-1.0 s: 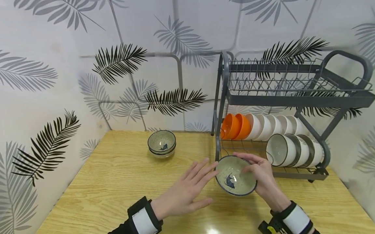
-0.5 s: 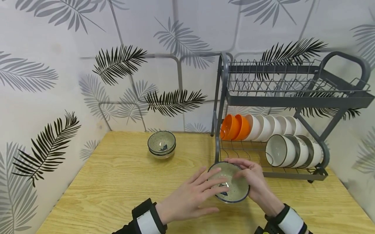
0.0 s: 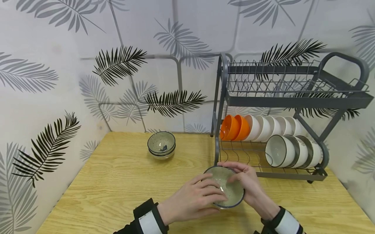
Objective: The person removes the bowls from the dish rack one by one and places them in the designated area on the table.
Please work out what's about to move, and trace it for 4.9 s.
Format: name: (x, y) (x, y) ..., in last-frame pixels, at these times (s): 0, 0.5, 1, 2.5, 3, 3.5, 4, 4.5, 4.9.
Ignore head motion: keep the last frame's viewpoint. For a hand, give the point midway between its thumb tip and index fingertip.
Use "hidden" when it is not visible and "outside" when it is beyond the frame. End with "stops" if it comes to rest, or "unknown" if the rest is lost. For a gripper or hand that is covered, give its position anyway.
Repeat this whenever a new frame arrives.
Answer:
gray-green ceramic bowl with blue rim and pattern: (224, 187) (221, 190) (219, 192) (184, 164) (173, 151) (165, 143) (161, 140) stops
left hand: (221, 199) (218, 204) (218, 207) (187, 178) (177, 165) (173, 155) (170, 147) stops
right hand: (221, 168) (219, 169) (217, 169) (226, 167) (227, 168) (228, 169) (230, 169) stops

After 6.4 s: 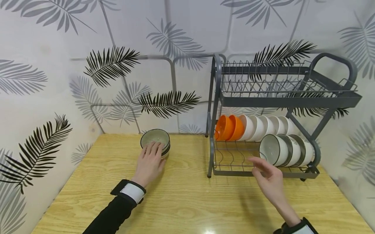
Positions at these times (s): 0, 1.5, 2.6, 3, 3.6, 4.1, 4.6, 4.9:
left hand: (167, 149) (176, 160) (182, 161) (182, 162) (181, 161) (178, 162) stops

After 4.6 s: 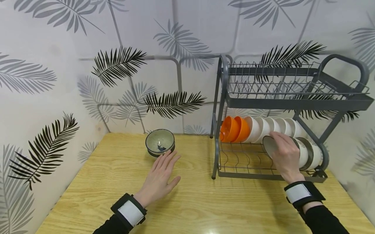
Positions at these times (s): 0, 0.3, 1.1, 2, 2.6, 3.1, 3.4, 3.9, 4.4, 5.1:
white ceramic bowl with brown rim: (274, 149) (275, 149) (271, 153) (259, 160) (245, 169) (234, 178) (230, 181) (223, 189) (220, 193) (212, 198)
right hand: (270, 136) (274, 136) (279, 139) (260, 145) (244, 151) (233, 157) (228, 160) (221, 166) (218, 169) (215, 171)

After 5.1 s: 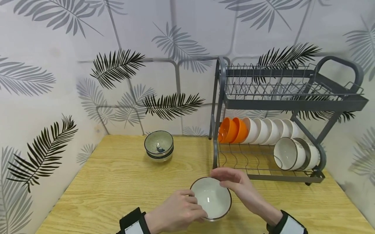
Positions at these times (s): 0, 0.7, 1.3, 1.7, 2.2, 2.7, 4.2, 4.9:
white ceramic bowl with brown rim: (211, 199) (192, 191) (189, 175) (191, 162) (191, 154) (191, 151) stops
left hand: (205, 212) (190, 204) (191, 185) (192, 171) (194, 161) (194, 158) (196, 161) (195, 164)
right hand: (214, 172) (227, 174) (231, 176) stops

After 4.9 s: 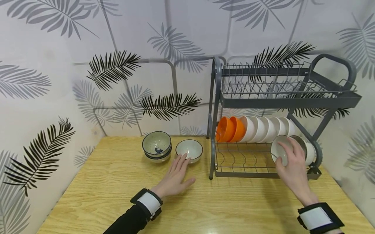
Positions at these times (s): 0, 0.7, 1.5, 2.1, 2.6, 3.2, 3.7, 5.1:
white ceramic bowl with brown rim: (285, 151) (284, 150) (284, 152) (285, 151) (284, 151) (284, 150) (285, 149) (270, 161)
right hand: (273, 148) (275, 141) (276, 140) (276, 139) (275, 139) (279, 138) (282, 136) (273, 147)

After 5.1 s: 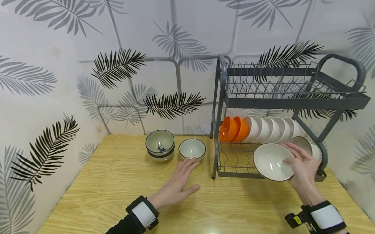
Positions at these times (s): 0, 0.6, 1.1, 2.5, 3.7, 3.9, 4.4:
white ceramic bowl with brown rim: (275, 162) (261, 174) (250, 184) (230, 200) (228, 205) (227, 205) (224, 203)
left hand: (199, 169) (208, 175) (221, 189) (224, 211) (221, 218) (221, 218) (216, 217)
right hand: (277, 148) (259, 157) (248, 165) (224, 176) (222, 176) (223, 175) (227, 175)

